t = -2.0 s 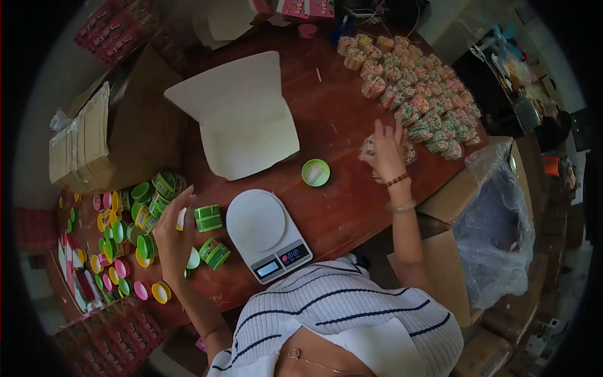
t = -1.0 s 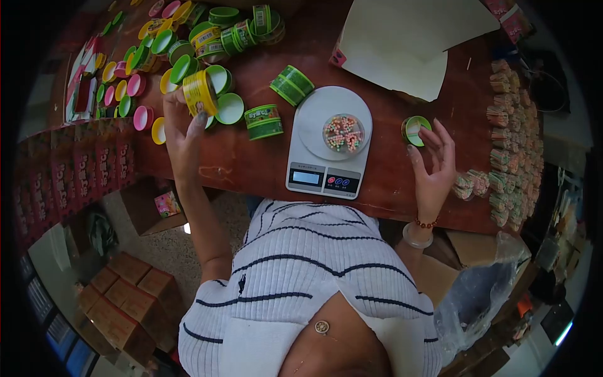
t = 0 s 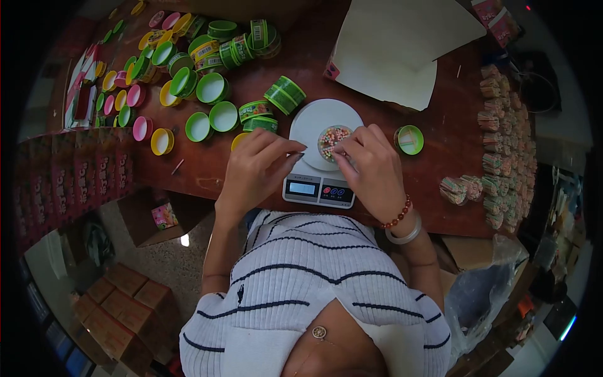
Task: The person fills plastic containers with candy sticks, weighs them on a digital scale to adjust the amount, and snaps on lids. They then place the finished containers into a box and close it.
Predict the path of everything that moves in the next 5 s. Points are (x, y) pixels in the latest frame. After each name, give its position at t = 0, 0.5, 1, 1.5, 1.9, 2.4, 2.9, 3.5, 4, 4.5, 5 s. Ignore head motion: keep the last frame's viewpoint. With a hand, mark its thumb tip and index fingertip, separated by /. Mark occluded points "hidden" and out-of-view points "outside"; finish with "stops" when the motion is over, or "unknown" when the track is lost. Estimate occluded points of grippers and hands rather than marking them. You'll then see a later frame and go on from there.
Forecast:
clear container of candy sticks: (334, 144) (334, 144) (334, 144) (334, 144) (334, 144) (334, 144) (336, 143) (353, 166) (379, 152) (388, 145) (355, 212)
yellow printed lid: (240, 143) (240, 143) (240, 143) (240, 143) (240, 143) (240, 143) (240, 143) (330, 149) (361, 139) (379, 131) (365, 204)
pale pink candy stick: hidden (331, 144) (419, 161) (401, 137) hidden hidden hidden hidden hidden hidden hidden
left hand: (295, 157)/(298, 147) (307, 147)/(310, 137) (324, 140)/(324, 134) (323, 138)/(321, 132) (329, 118)/(327, 108) (301, 131)/(307, 122) (253, 163)/(226, 140) (333, 148)/(347, 107) (374, 144)/(369, 109) (395, 129)/(386, 109) (383, 217)/(407, 202)
right hand: (341, 156)/(341, 148) (334, 152)/(338, 146) (434, 159)/(432, 152) (398, 139)/(390, 141) (364, 120)/(353, 106) (406, 150)/(397, 135) (331, 163)/(348, 125) (338, 186)/(355, 138) (413, 164)/(389, 127) (429, 155)/(398, 128) (368, 153)/(346, 181)

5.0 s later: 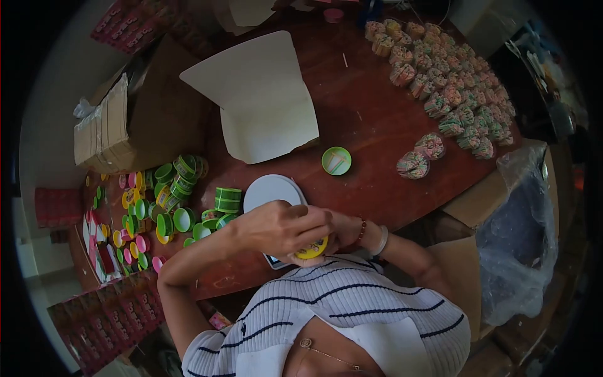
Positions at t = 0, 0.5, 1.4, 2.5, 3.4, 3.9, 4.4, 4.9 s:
clear container of candy sticks: (312, 254) (301, 105) (295, 107) stops
yellow printed lid: (310, 246) (297, 97) stops
clear container of candy sticks: (413, 165) (413, 165) hidden (274, 216) stops
left hand: (317, 252)/(323, 231) (302, 109)/(296, 85) (277, 208)/(267, 189) (253, 240)/(249, 231) (195, 260)/(191, 254) (200, 247)/(195, 239) stops
right hand: (300, 203)/(299, 233) (399, 171)/(428, 161) (285, 180)/(263, 146) (315, 154)/(298, 138) (338, 165)/(331, 159) (273, 223)/(264, 218) (274, 232)/(265, 228) (281, 236)/(270, 205)

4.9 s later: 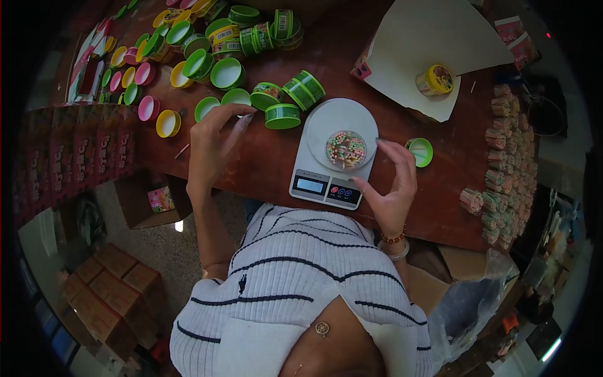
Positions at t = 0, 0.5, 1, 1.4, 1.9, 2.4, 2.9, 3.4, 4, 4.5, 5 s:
clear container of candy sticks: (346, 150) (346, 150) (359, 134) (392, 142) (344, 144) (340, 141) (339, 140) (374, 169) (411, 156) (418, 123) (384, 32)
green printed lid: (283, 117) (276, 119) (290, 122) (369, 124) (278, 93) (253, 94) (319, 127) (361, 159) (411, 141) (422, 110) (391, 23)
clear container of candy sticks: (472, 201) (472, 201) (472, 201) (472, 201) (472, 201) (472, 201) (472, 201) (472, 201) (472, 201) (472, 201) (418, 152)
left hand: (244, 120)/(246, 106) (287, 120)/(262, 105) (302, 147)/(285, 95) (382, 154)/(382, 97) (301, 102)/(284, 54) (268, 95)/(257, 67) (337, 148)/(331, 105) (370, 166)/(376, 133) (411, 151)/(414, 124) (409, 120)/(423, 94) (361, 35)/(367, 13)
right hand: (354, 178)/(378, 144) (356, 171)/(390, 131) (342, 154)/(366, 115) (359, 149)/(402, 112) (333, 164)/(363, 122) (363, 168)/(407, 128) (324, 155)/(342, 117) (395, 148)/(366, 137) (435, 154)/(408, 120) (431, 150)/(433, 143) (404, 155)/(444, 141)

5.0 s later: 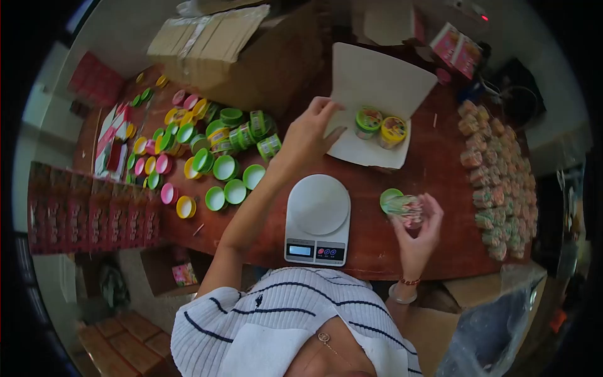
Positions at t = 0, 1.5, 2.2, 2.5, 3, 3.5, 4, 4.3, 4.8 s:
clear container of candy sticks: (407, 210) (308, 198) (299, 195) (346, 183) (350, 177) (345, 176) (402, 193) stops
yellow printed lid: hidden (254, 212) (245, 189) stops
clear container of candy sticks: (483, 198) (483, 198) (477, 222) (347, 230) (316, 219) (382, 218) (413, 216) stops
left hand: (340, 131)/(340, 110) (264, 227)/(265, 197) (296, 216)/(306, 177) (343, 197)/(356, 164) (336, 192)/(355, 165) (343, 188)/(361, 164) (347, 175)/(366, 149) (431, 151)/(442, 138) (491, 126)/(495, 117)
right hand: (395, 218)/(424, 195) (406, 200)/(413, 191) (468, 214)/(488, 224) (336, 245)/(369, 218) (309, 234)/(332, 210) (369, 228)/(401, 217) (506, 235)/(511, 234) (534, 244)/(532, 243) (537, 245)/(533, 233)

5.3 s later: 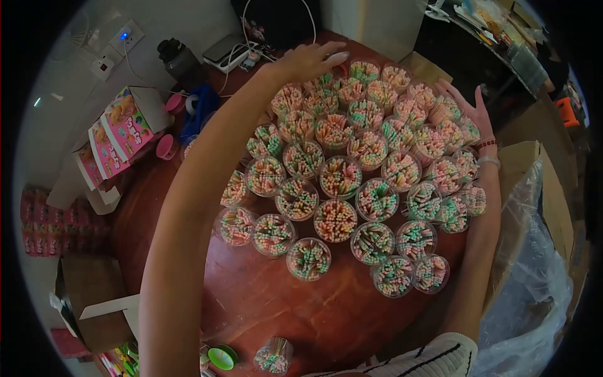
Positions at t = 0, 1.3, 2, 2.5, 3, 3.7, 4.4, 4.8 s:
clear container of candy sticks: (393, 276) (426, 284) (435, 296) (409, 337) outside outside stops
cluster of filled candy containers: (353, 160) (334, 166) (331, 192) (323, 170) stops
left hand: (342, 60)/(339, 42) (337, 75)/(336, 52) (397, 200)/(406, 153) (398, 339)/(420, 323) outside outside outside outside
right hand: (476, 82)/(439, 79) (412, 60)/(372, 61) (410, 79)/(381, 82) (448, 132)/(422, 130) (447, 268)/(420, 238) (403, 330)/(418, 296) (255, 344)/(249, 343) (283, 325)/(277, 324)

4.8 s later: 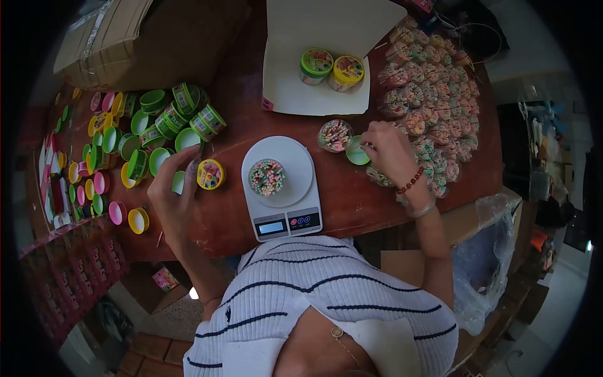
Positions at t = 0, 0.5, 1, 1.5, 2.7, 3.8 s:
yellow printed lid: (210, 174) (210, 174) (210, 174) (210, 174) (210, 174) (258, 176)
clear container of candy sticks: (267, 177) (267, 177) (267, 177) (267, 177) (267, 177) (278, 183)
left hand: (193, 164)/(191, 147) (190, 165)/(189, 148) (185, 171)/(182, 156) (184, 174)/(180, 161) (198, 190)/(184, 165) (271, 191)/(249, 149)
right hand: (366, 146)/(365, 141) (361, 155)/(358, 146) (366, 150)/(366, 145) (362, 155)/(363, 148) (326, 147)/(324, 132) (263, 194)/(272, 159)

